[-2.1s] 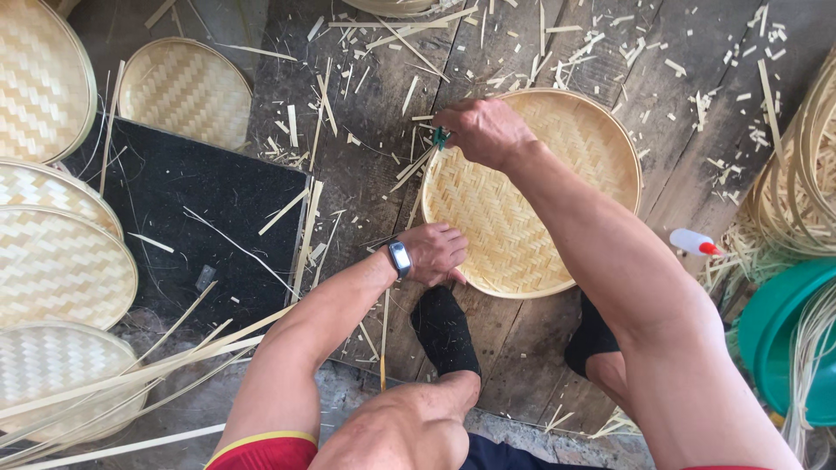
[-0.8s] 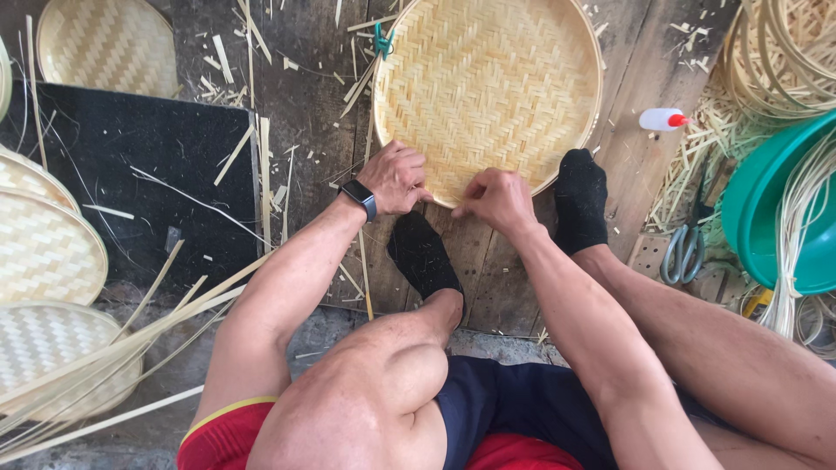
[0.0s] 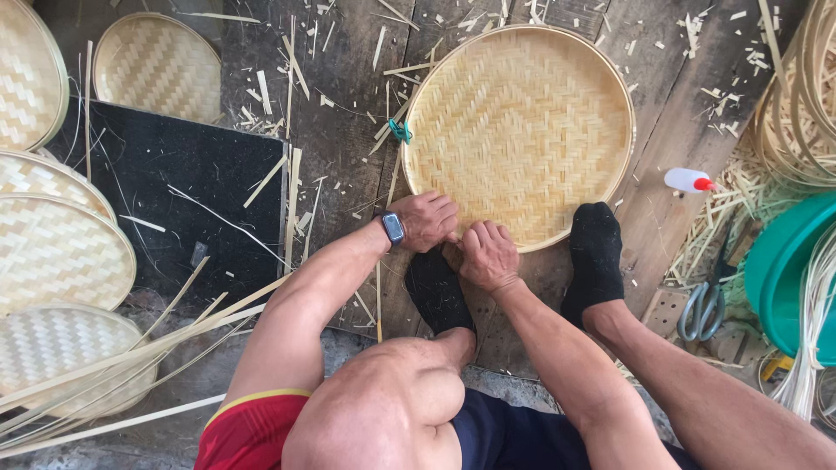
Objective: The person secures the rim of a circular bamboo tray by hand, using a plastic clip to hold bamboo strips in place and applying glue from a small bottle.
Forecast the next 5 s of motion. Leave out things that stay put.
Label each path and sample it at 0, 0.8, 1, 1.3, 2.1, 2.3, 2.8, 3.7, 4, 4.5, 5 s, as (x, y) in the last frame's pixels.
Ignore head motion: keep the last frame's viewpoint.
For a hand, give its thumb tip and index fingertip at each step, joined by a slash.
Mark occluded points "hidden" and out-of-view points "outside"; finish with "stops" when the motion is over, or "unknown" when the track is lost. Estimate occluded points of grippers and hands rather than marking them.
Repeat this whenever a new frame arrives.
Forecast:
round woven bamboo tray: (517, 138) (518, 133) (521, 131) (523, 135) (517, 130) (515, 130) (512, 133) (514, 128) (509, 130) (501, 126) (515, 136)
left hand: (455, 237)/(440, 223) (454, 226)/(438, 220) (456, 224)/(441, 219) (446, 223)/(435, 212) (455, 227)/(447, 225) (455, 228)/(447, 223) (455, 230)/(447, 218) (427, 190)/(421, 198) (414, 173)/(403, 176) (473, 235)/(463, 230) (477, 236)/(471, 226)
right hand: (459, 240)/(469, 241) (474, 235)/(469, 231) (472, 235)/(470, 229) (476, 241)/(470, 229) (473, 238)/(473, 236) (479, 243)/(479, 238) (488, 246)/(499, 235) (452, 234)/(474, 231) (471, 226)/(482, 219) (493, 242)/(508, 231) (541, 233)/(548, 227)

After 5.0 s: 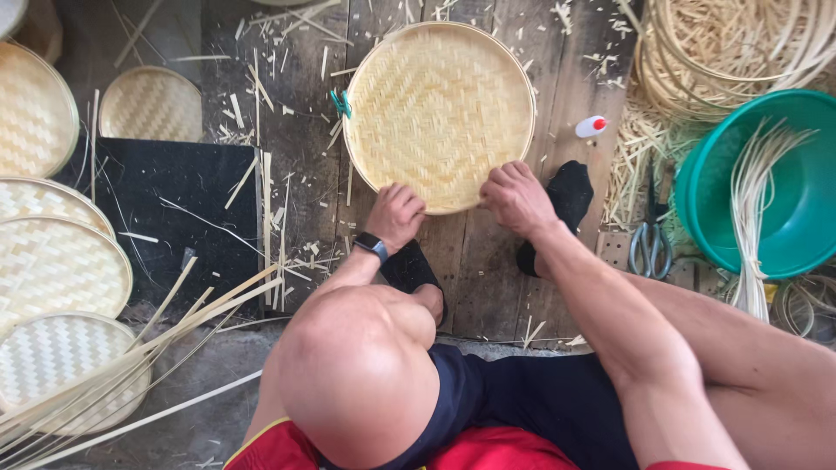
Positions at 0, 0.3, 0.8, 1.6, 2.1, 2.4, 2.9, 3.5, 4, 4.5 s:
round woven bamboo tray: (439, 117) (484, 136) (516, 133) (431, 124) (440, 119) (439, 125) (436, 122) (423, 112) (435, 122) (431, 104)
teal plastic clip: (341, 103) (341, 103) (341, 103) (341, 103) (341, 103) (341, 103) (341, 103) (341, 103) (572, 83) (536, 179)
left hand: (429, 212)/(421, 204) (452, 153)/(431, 134) (479, 201)/(467, 183) (466, 214)/(450, 220) (450, 209)/(426, 219) (469, 216)/(451, 219) (461, 197)/(447, 195) (468, 208)/(457, 210) (470, 217)/(466, 203) (438, 206)/(440, 199)
right hand: (480, 197)/(485, 189) (521, 148)/(546, 127) (568, 211)/(588, 193) (461, 165)/(474, 163) (474, 175)/(488, 176) (474, 171)/(487, 175) (487, 152)/(496, 156) (468, 145)/(484, 143) (520, 128)/(539, 117) (518, 171)/(532, 178)

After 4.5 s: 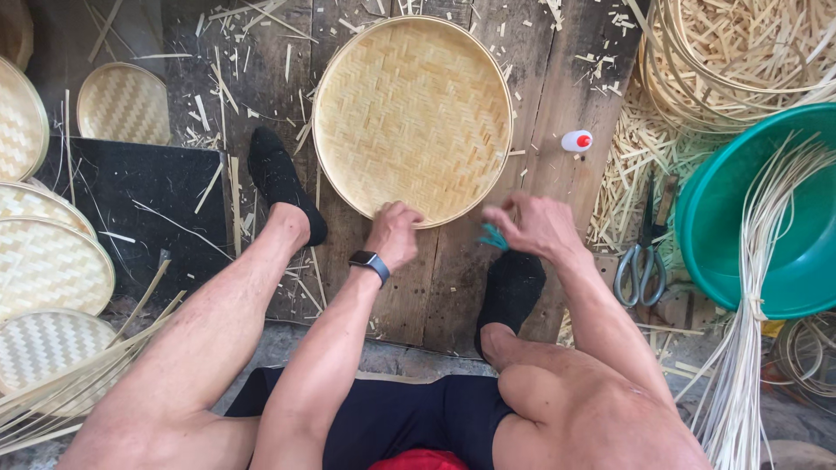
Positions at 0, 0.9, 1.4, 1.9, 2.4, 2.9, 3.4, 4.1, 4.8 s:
round woven bamboo tray: (413, 121) (410, 125) (399, 126) (408, 138) (426, 143) (438, 165) (442, 141) (409, 195) (432, 160)
teal plastic clip: (494, 236) (512, 222) stops
left hand: (418, 230)/(420, 223) (423, 234)/(417, 230) (440, 229)/(425, 229) (445, 226)/(436, 217) (305, 147)/(327, 150) (313, 148)/(338, 145) (312, 158)/(303, 127) (443, 238)/(441, 210) (223, 151)/(230, 122)
right hand: (496, 206)/(513, 211) (515, 144)/(498, 158) (429, 189)/(441, 187) (469, 177)/(478, 166) (532, 155)/(533, 137) (559, 142)/(534, 130) (585, 151)/(576, 115) (471, 228)/(470, 191) (579, 158)/(581, 124)

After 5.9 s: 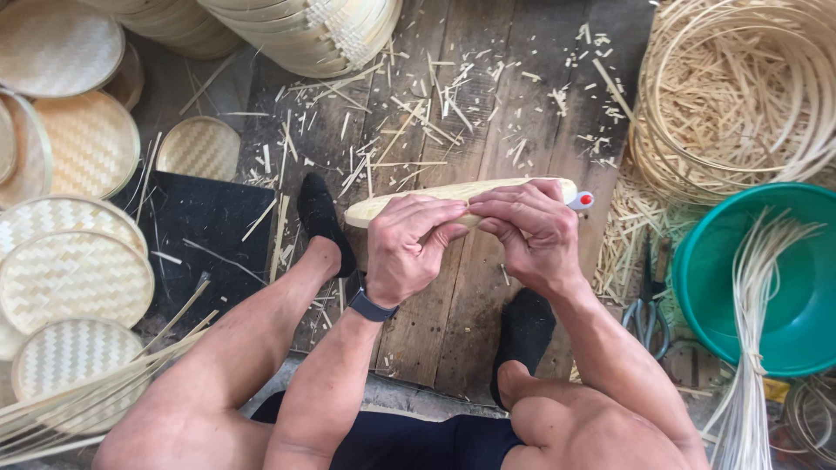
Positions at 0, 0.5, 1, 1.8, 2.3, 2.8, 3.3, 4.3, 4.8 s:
round woven bamboo tray: (460, 201) (499, 273) (679, 155) (482, 119) (448, 116) (489, 134) (491, 140) (569, 128) hidden
small glue bottle with red cap: (581, 200) (581, 200) hidden hidden (559, 193) (471, 235) (470, 236) (541, 210) (581, 195)
left hand: (465, 229)/(462, 208) (487, 235)/(485, 217) (480, 184)/(466, 121) (391, 127)/(398, 116) (385, 156)/(388, 153) (415, 196)/(410, 181) (416, 200)/(413, 186) (475, 174)/(474, 156) (366, 76)/(345, 52)
right hand: (478, 222)/(475, 208) (520, 249)/(526, 226) outside (601, 197)/(610, 185) (544, 201)/(556, 189) (472, 242)/(470, 222) (470, 241)/(468, 223) (667, 226)/(657, 203) outside

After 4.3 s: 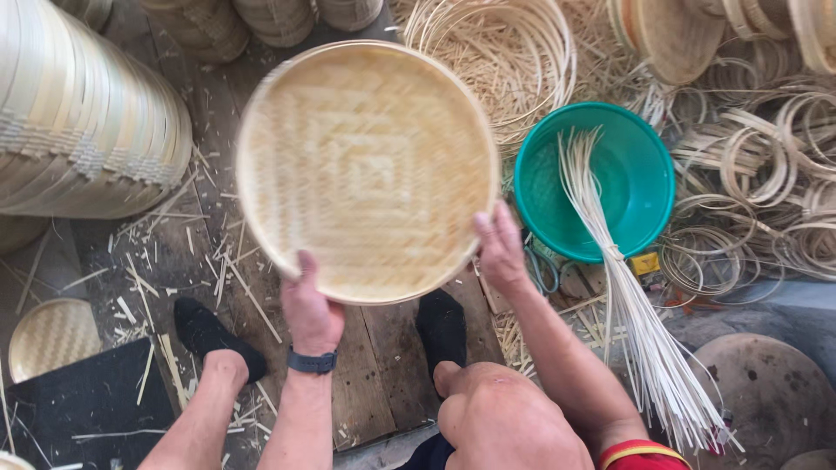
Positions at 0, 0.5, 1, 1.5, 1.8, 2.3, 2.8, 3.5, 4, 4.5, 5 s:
round woven bamboo tray: hidden hidden outside outside (20, 133) (178, 224) (295, 261) (306, 268) (306, 268) (313, 272) (320, 271)
small glue bottle with red cap: (398, 239) (422, 213) stops
thin bamboo rim hoop: hidden hidden hidden hidden (493, 56) (474, 62) (385, 85) (325, 253) (310, 277) (310, 273) (318, 272)
left hand: (305, 256)/(303, 233) (139, 222)/(109, 207) outside (233, 292)/(241, 259) (270, 338)/(292, 309) (154, 354)/(183, 316) (318, 357)/(324, 330) (265, 352)/(267, 347) (247, 220)/(221, 200) (260, 219)/(256, 208) (262, 213)/(259, 216)
right hand: (487, 213)/(475, 194) outside (472, 284)/(467, 281) (487, 149)/(491, 137) (492, 128)/(493, 126) (507, 145)/(499, 137) (508, 131)/(494, 133) (371, 194)/(380, 166) (340, 187)/(338, 182) (317, 192)/(313, 187) (404, 315)/(390, 298)

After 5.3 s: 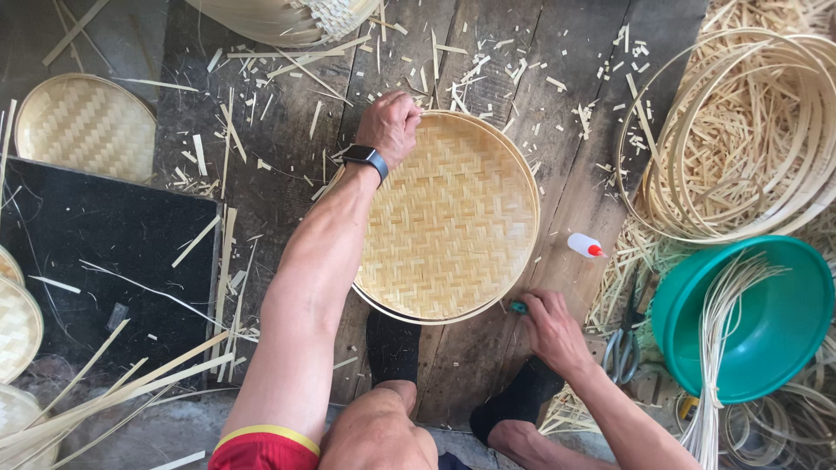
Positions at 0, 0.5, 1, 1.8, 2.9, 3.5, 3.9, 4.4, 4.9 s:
round woven bamboo tray: (436, 215) (439, 219) (441, 207) (440, 196) (443, 183) (434, 188) (441, 185) (439, 187) (437, 194)
teal plastic clip: (519, 307) (451, 112) (343, 138) stops
thin bamboo rim hoop: (436, 218) (439, 219) (441, 207) (440, 198) (440, 189) (431, 194) (439, 190) (436, 192) (433, 194)
left hand: (417, 112)/(412, 117) (415, 114)/(412, 119) (417, 135)/(409, 105) (383, 291)/(376, 275) (393, 296)/(376, 282) (392, 293)/(375, 283) (393, 290)/(377, 285) (390, 296)/(373, 281) (385, 298)/(370, 283)
right hand: (524, 319)/(523, 294) (467, 128)/(465, 116) (460, 261)/(461, 233) (463, 298)/(469, 292) (443, 303)/(430, 293) (452, 295)/(453, 287) (455, 291)/(456, 285) (455, 302)/(455, 292) (431, 189)/(443, 162)

